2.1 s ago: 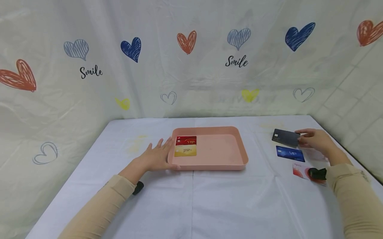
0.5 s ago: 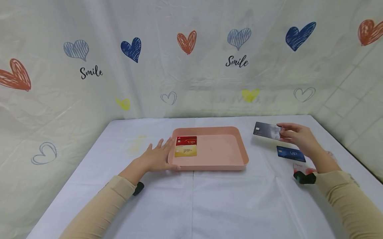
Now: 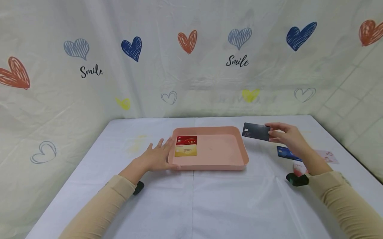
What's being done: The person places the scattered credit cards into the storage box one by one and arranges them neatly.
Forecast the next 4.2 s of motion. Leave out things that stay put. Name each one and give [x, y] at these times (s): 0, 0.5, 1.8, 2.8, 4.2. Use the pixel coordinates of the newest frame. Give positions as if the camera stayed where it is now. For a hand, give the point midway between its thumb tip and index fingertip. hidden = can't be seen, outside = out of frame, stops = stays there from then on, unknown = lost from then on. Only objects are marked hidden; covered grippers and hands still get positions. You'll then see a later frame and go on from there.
black credit card: [257, 131] [246, 132] [213, 143] [196, 154] [186, 159]
right hand: [273, 128] [262, 129] [229, 139] [211, 149] [199, 158]

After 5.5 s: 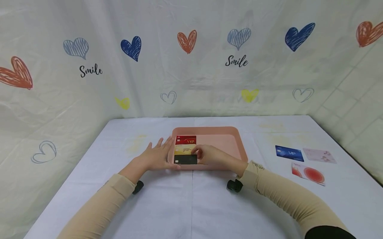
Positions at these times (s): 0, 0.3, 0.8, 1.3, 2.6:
right hand: [201, 159] [202, 153] [217, 145] [236, 143] [284, 144]

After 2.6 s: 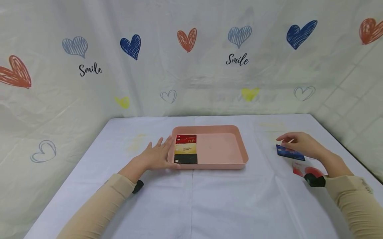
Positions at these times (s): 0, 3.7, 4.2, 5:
blue VIP card: [290, 153] hidden hidden [274, 133]

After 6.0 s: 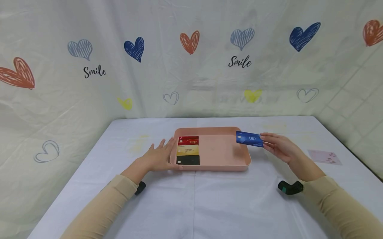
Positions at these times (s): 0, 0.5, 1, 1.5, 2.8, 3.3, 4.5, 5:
blue VIP card: [250, 139] [236, 140] [223, 140] [216, 137] [207, 135] [207, 134] [209, 139] [209, 140]
right hand: [265, 136] [251, 136] [239, 137] [232, 134] [223, 131] [222, 130] [223, 133] [220, 139]

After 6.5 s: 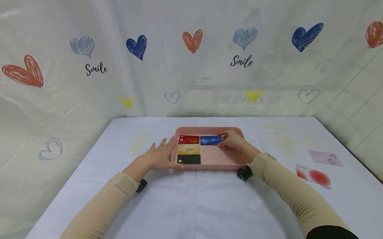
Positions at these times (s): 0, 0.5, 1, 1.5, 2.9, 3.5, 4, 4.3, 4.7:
right hand: [223, 140] [223, 141] [222, 139] [226, 135] [259, 142] [282, 151] [299, 161] [309, 167] [319, 171]

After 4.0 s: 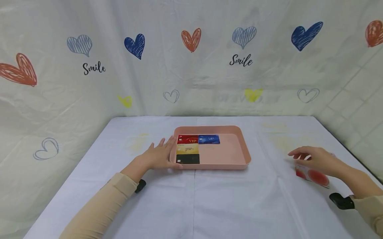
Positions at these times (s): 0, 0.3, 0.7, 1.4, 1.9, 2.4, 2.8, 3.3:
pink card with red circles: [312, 176] [312, 176] [312, 176] [312, 176] [314, 175] [316, 175] [317, 175] [311, 166]
right hand: [298, 161] [308, 167] [319, 171] unknown

